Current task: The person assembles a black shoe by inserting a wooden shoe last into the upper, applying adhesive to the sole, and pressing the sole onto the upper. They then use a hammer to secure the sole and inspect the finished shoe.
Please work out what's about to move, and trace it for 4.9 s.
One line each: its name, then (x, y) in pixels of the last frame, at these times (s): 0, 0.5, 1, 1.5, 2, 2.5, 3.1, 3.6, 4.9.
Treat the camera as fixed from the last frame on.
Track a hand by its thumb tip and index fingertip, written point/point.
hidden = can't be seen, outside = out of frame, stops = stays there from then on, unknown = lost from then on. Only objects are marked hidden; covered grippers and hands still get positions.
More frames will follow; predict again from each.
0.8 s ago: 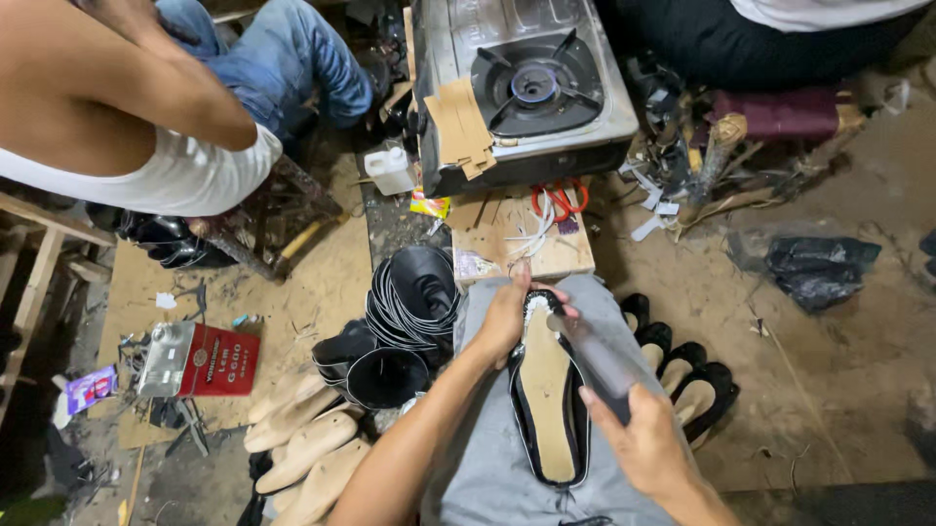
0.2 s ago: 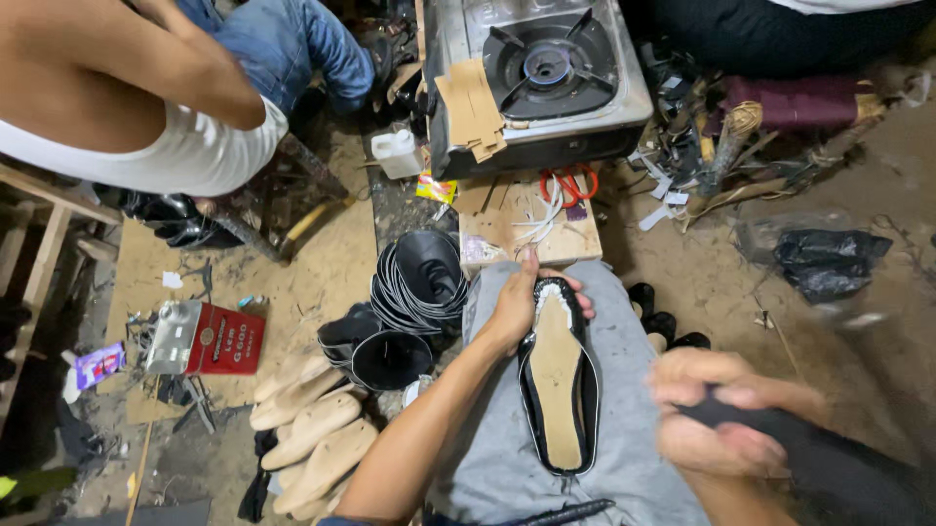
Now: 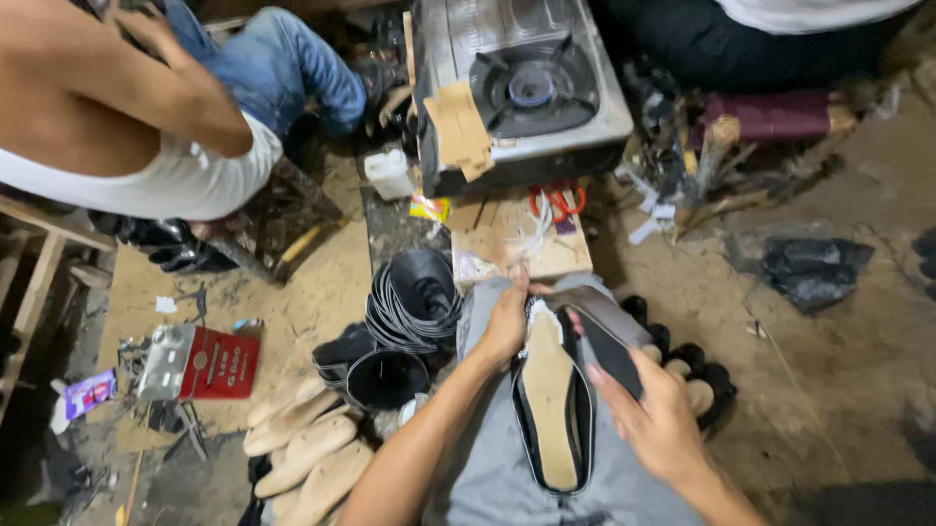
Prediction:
black shoe with tan insole: (551, 393) (555, 396) (557, 397) (558, 398) (505, 350) (492, 333) (451, 346) (431, 346) (449, 339)
metal hammer with black handle: (611, 348) (618, 380) (611, 361) (595, 342) (690, 307) (652, 264) (528, 275) (505, 278) (555, 272)
left hand: (520, 262)/(565, 296) (522, 267)/(569, 303) (524, 264)/(567, 298) (525, 273)/(566, 302) (514, 346)/(496, 304) (500, 324)/(488, 298) (430, 324)/(427, 302) (384, 323)/(385, 300) (409, 314)/(405, 290)
right hand: (594, 373)/(602, 372) (619, 410)/(623, 410) (594, 376)/(607, 382) (587, 366)/(601, 378) (664, 360)/(658, 340) (627, 340)/(615, 307) (524, 329)/(510, 293) (498, 319)/(500, 325) (534, 315)/(528, 311)

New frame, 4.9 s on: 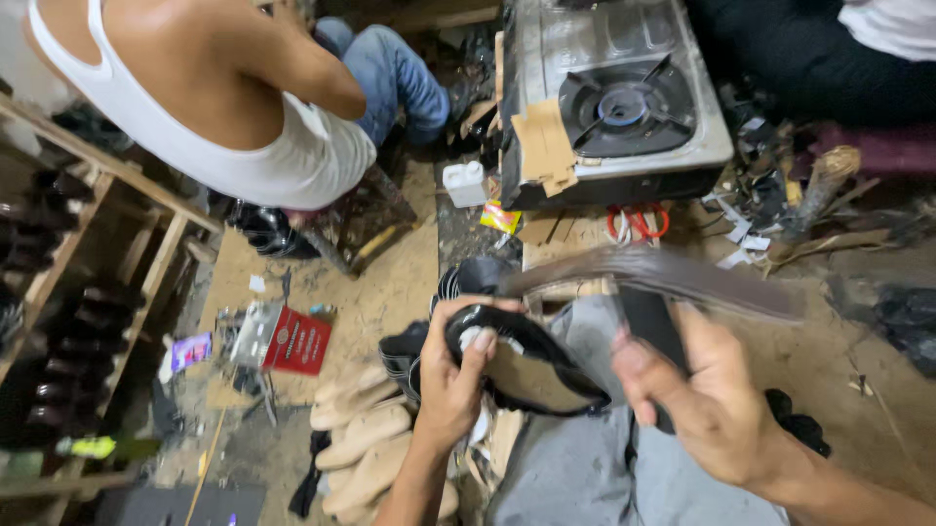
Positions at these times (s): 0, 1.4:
black shoe with tan insole: (526, 362) (492, 339)
metal hammer with black handle: (646, 310) (620, 250)
left hand: (490, 332)/(488, 308) (498, 319)/(490, 288)
right hand: (620, 351)/(612, 345) (621, 265)/(629, 256)

